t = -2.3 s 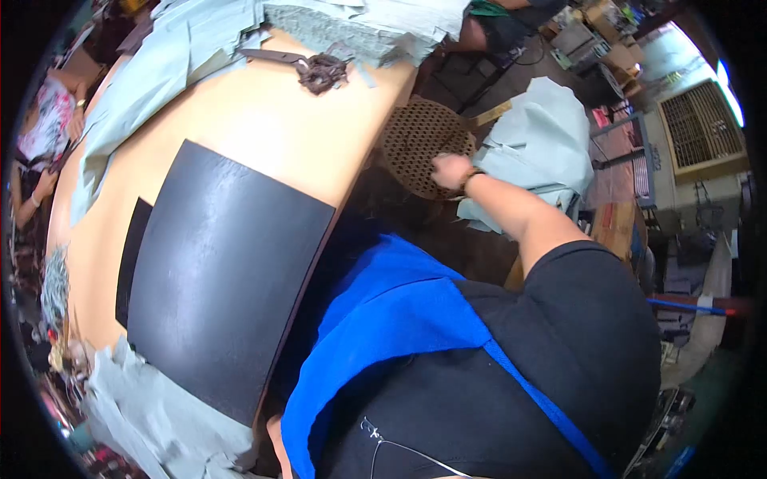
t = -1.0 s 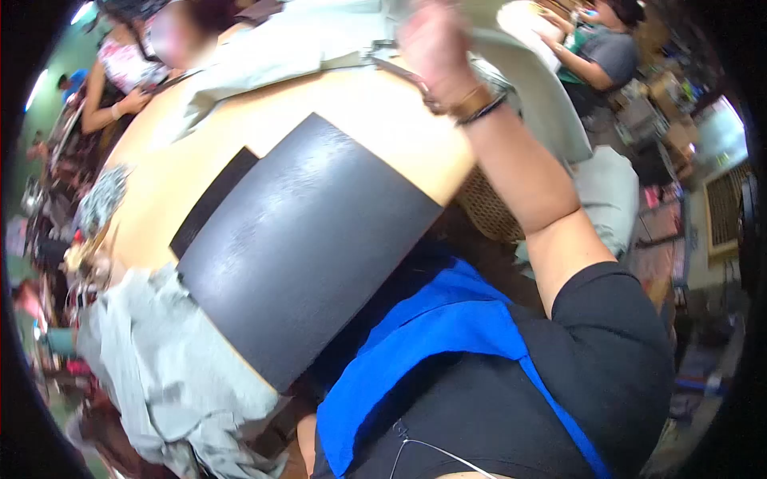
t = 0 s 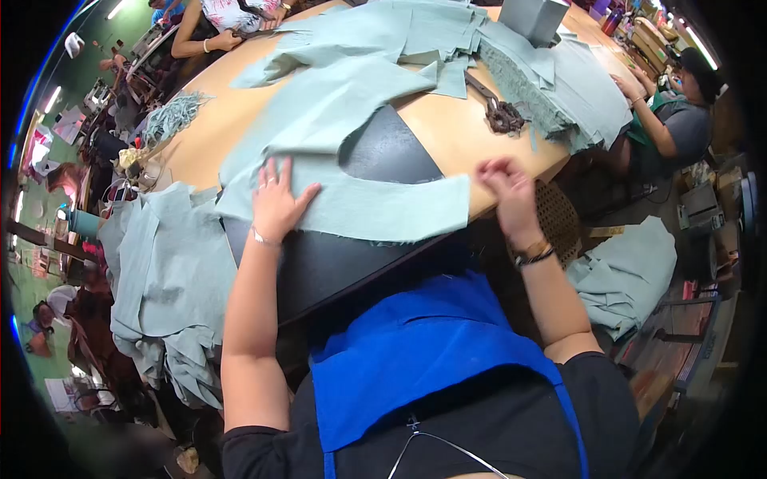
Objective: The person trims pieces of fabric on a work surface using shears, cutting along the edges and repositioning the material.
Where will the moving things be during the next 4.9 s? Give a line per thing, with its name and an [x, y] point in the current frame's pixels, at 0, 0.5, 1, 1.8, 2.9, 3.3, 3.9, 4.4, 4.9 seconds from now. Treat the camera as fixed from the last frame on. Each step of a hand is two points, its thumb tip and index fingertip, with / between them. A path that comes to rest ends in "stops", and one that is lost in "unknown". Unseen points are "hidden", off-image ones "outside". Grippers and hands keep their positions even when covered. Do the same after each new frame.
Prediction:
pale green fabric piece with U-shaped cutout: [306, 150] [321, 194] [296, 171] [291, 189] hidden hidden hidden hidden hidden
large shears with wrapped handles: [491, 102] [488, 99] [488, 99] [435, 235] [438, 231] [435, 228] [434, 222] [440, 228] [443, 231]
left hand: [320, 194]/[284, 163] [319, 201]/[296, 158] [327, 221]/[302, 176] [374, 222]/[365, 187] unknown
right hand: [488, 174]/[487, 169] [509, 128]/[515, 122] [498, 119]/[505, 118] [464, 258]/[454, 271] [447, 254]/[451, 262] [445, 251]/[449, 259] stops

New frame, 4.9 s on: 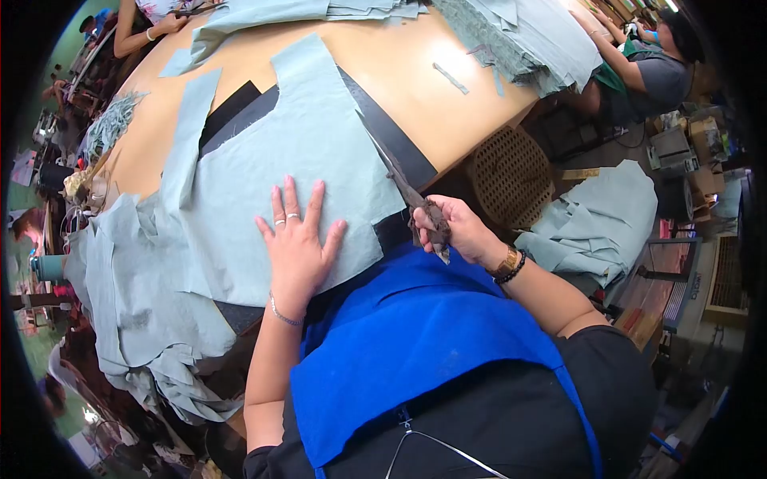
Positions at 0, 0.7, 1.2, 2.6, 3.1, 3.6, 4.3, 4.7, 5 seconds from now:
pale green fabric piece with U-shaped cutout: hidden [270, 199] hidden [268, 244] [260, 248] [261, 255] [262, 260] stops
right hand: [414, 213]/[415, 222] [412, 204]/[408, 214] [412, 207]/[413, 217] [412, 203]/[417, 216] [414, 201]/[414, 213] [412, 201]/[412, 216] [407, 200]/[408, 212] [405, 210]/[402, 216] [404, 201]/[403, 209]

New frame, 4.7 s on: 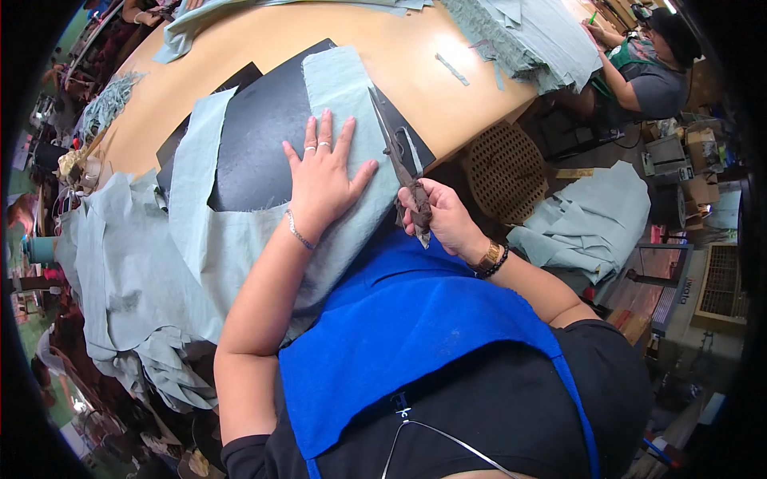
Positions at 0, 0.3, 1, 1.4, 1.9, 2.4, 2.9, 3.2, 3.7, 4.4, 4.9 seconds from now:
pale green fabric piece with U-shaped cutout: [256, 243] [256, 246] [248, 248] hidden hidden hidden [244, 269] [237, 276] [277, 284] [282, 289] [289, 289]
large shears with wrapped handles: [404, 175] [402, 168] [402, 171] [402, 171] [404, 166] [404, 163] [406, 158] [403, 161] [444, 165] [442, 157] [448, 158]
right hand: [403, 194]/[399, 200] [402, 185]/[401, 193] [404, 179]/[403, 196] [401, 187]/[401, 198] [403, 182]/[400, 191] [405, 175]/[405, 191] [407, 172]/[404, 187] [410, 176]/[406, 190] [478, 180]/[481, 191] [476, 178]/[489, 174] [478, 178]/[491, 176]

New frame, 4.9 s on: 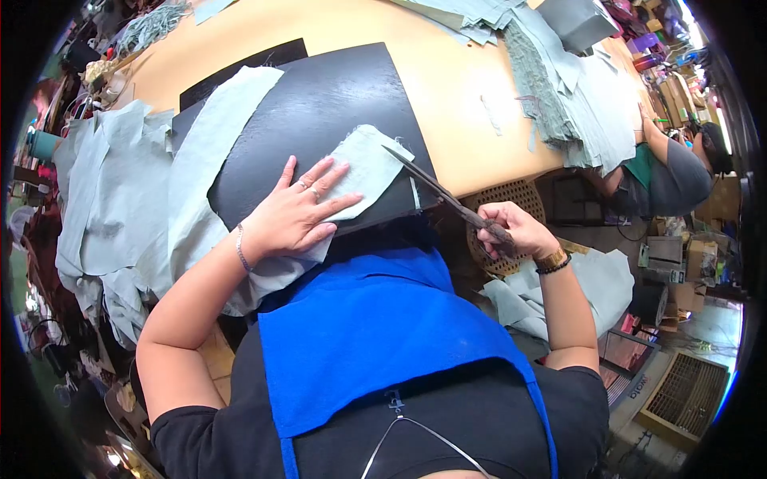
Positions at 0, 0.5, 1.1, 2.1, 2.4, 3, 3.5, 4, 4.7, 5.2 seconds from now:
pale green fabric piece with U-shaped cutout: [264, 275] [262, 278] hidden [262, 195] [262, 195] [273, 162] [278, 110] [236, 133] [231, 154] [231, 153]
large shears with wrapped handles: [455, 205] [449, 199] [434, 181] [479, 108] [477, 110] [482, 110] [500, 108] [493, 113] [425, 230] [409, 241]
right hand: [476, 235]/[489, 236] [470, 227]/[480, 228] [458, 208]/[466, 212] [472, 137]/[472, 138] [472, 137]/[472, 136] [475, 136]/[475, 138] [490, 133]/[487, 132] [488, 129]/[481, 131] [450, 259]/[461, 258] [442, 272]/[456, 266]

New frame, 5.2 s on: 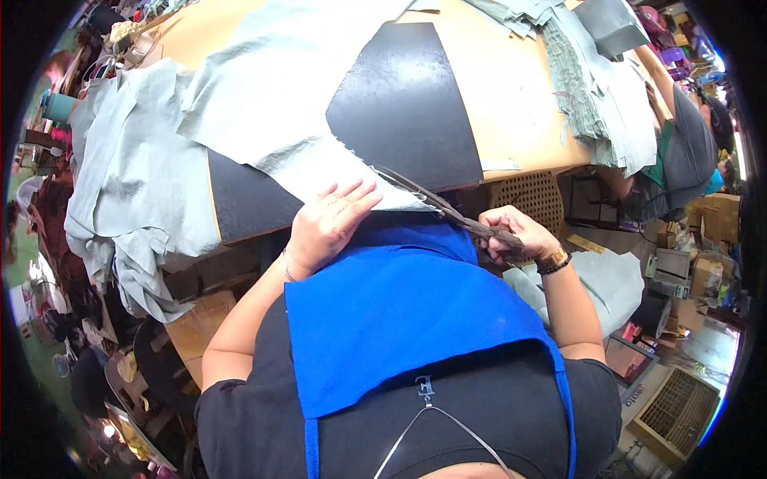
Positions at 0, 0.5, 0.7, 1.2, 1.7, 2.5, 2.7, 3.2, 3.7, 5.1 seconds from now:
pale green fabric piece with U-shaped cutout: [282, 108] [280, 111] [279, 109] [288, 97] [293, 99] [291, 102] [292, 102] [293, 103] [296, 109] [302, 113]
large shears with wrapped handles: [453, 214] [441, 215] [441, 214] [435, 210] [435, 204] [427, 204] [430, 207] [424, 205] [423, 203] [418, 195]
left hand: [363, 211]/[379, 193] [365, 215]/[382, 196] [367, 217]/[380, 197] [346, 191]/[322, 150] [347, 195]/[324, 154] [347, 194]/[324, 155] [348, 197]/[324, 156] [356, 200]/[330, 161] [355, 195]/[332, 155] [367, 181]/[331, 126]
right hand: [483, 247]/[495, 244] [466, 239]/[477, 241] [468, 241]/[477, 243] [460, 239]/[469, 240] [465, 231]/[471, 236] [457, 231]/[461, 234] [461, 234]/[467, 236] [452, 233]/[455, 236] [446, 233]/[454, 235] [440, 225]/[448, 227]

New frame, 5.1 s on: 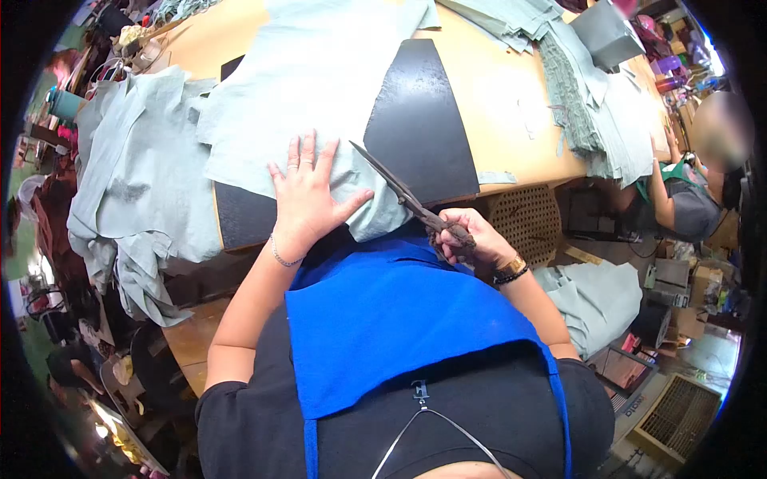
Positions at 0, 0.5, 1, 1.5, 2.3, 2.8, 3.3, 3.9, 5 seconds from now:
pale green fabric piece with U-shaped cutout: [306, 126] [309, 118] [308, 110] [306, 117] [315, 112] hidden hidden [329, 127] [391, 103]
large shears with wrapped handles: [416, 207] [422, 208] [425, 204] [428, 205] [430, 197] [432, 198] [433, 198] [439, 200] [444, 202]
left hand: [367, 193]/[333, 139] [336, 151]/[322, 106] [348, 161]/[328, 108] [359, 165]/[334, 113] [357, 167]/[337, 112] unknown

